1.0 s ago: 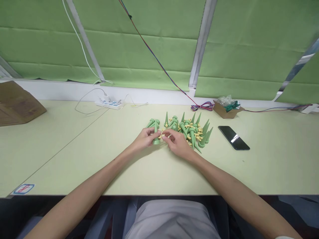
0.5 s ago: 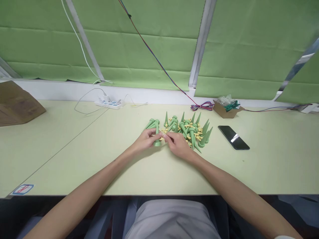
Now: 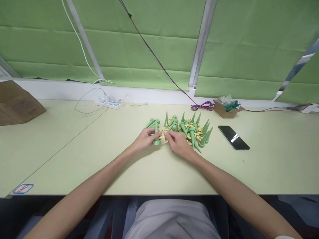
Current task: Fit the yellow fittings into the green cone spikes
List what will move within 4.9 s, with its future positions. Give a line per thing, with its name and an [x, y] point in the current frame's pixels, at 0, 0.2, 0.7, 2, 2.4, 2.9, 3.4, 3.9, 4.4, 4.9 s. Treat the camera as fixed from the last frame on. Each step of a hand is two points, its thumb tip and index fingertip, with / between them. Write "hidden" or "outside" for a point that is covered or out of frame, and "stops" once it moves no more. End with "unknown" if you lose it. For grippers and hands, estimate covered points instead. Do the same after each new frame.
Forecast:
green cone spike: [157, 135] [156, 135] [158, 136] [157, 136] [157, 135] [159, 135] [159, 134] [159, 134] [161, 134] [169, 133]
left hand: [164, 131]/[159, 138] [164, 131]/[157, 138] [164, 133]/[161, 140] [165, 134]/[160, 140] [164, 131]/[159, 138] [166, 134]/[161, 140] [165, 133]/[161, 139] [165, 134]/[161, 139] [161, 139]/[159, 140] [166, 138]/[168, 133]
right hand: [164, 133]/[168, 142] [162, 138]/[162, 138] [163, 136]/[170, 145] [163, 138]/[168, 145] [163, 135]/[167, 143] [164, 134]/[166, 144] [166, 134]/[169, 144] [166, 133]/[170, 143] [162, 138]/[169, 146] [154, 149]/[162, 156]

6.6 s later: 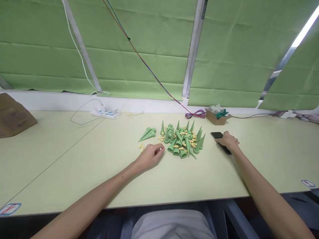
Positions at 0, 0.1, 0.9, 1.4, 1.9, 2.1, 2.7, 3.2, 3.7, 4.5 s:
left hand: [163, 149]/[163, 154] [163, 149]/[164, 154] [162, 150]/[163, 154] [164, 151]/[163, 156] [163, 151]/[163, 156] [163, 151]/[163, 156] [157, 142]/[153, 150] [143, 134]/[142, 134] [145, 138]/[144, 136] [145, 139]/[145, 138]
right hand: [214, 140]/[224, 136] [215, 140]/[224, 137] [205, 135]/[204, 131] [210, 133]/[214, 126] [201, 123]/[199, 125] [203, 122]/[201, 127] [174, 128]/[170, 127] [154, 153]/[151, 156] [156, 153]/[155, 157] [157, 154]/[156, 158]

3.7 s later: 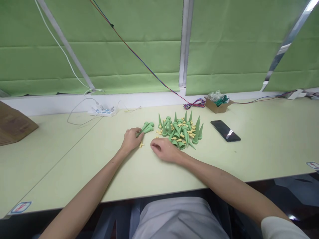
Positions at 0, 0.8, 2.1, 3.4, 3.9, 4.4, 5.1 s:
green cone spike: [144, 127] [143, 128] [145, 129] [163, 130] [158, 132] [154, 136] [143, 142]
right hand: [154, 148]/[153, 151] [155, 148]/[154, 152] [156, 150]/[154, 153] [156, 134]/[155, 134] [154, 137]/[158, 142] [151, 142]/[162, 148] [151, 143]/[158, 152]

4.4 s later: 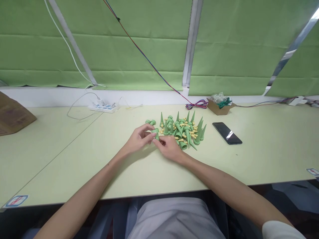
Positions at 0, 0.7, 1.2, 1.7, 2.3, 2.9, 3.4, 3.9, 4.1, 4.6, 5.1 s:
green cone spike: [156, 134] [144, 140] [153, 142] [150, 142] [152, 143] [154, 147] [156, 148] stops
left hand: [157, 134]/[154, 132] [148, 133]/[140, 138] [155, 132]/[151, 138] [154, 135]/[146, 140] [155, 135]/[151, 140] [157, 139]/[151, 144] [158, 139]/[154, 144] stops
right hand: [153, 141]/[164, 147] [152, 141]/[159, 151] [158, 134]/[161, 144] [156, 144]/[154, 144] [163, 142]/[156, 144] [166, 139]/[157, 141] [164, 135]/[157, 136] [163, 135]/[157, 137] stops

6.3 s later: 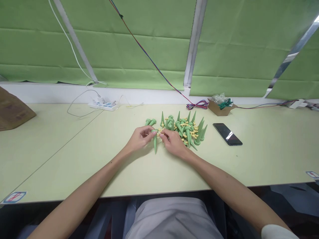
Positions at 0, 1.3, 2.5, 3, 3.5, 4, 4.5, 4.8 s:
green cone spike: [155, 141] [156, 132] [156, 136] [159, 137] [160, 130] [156, 136] [158, 129] [159, 129]
small yellow fitting: [159, 134] [160, 133] [161, 132] [163, 133] [164, 130] [161, 132] [163, 133] [163, 132]
left hand: [158, 132]/[155, 136] [157, 131]/[156, 139] [158, 130]/[157, 143] [160, 136]/[151, 140] [157, 130]/[155, 131] [156, 127]/[157, 143] [162, 137]/[155, 142] [161, 136]/[159, 134]
right hand: [161, 134]/[162, 141] [161, 133]/[163, 139] [162, 132]/[165, 138] [163, 130]/[168, 139] [165, 127]/[169, 136] [163, 131]/[165, 138] [164, 130]/[168, 139] [164, 129]/[168, 138]

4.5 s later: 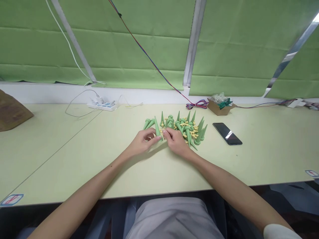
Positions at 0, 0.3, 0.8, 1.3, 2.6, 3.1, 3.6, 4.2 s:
left hand: [161, 137]/[155, 142] [161, 136]/[159, 134] [159, 128]/[157, 144] [163, 136]/[158, 135] [158, 130]/[159, 144] [163, 139]/[158, 142] [158, 127]/[155, 147] [160, 131]/[161, 145]

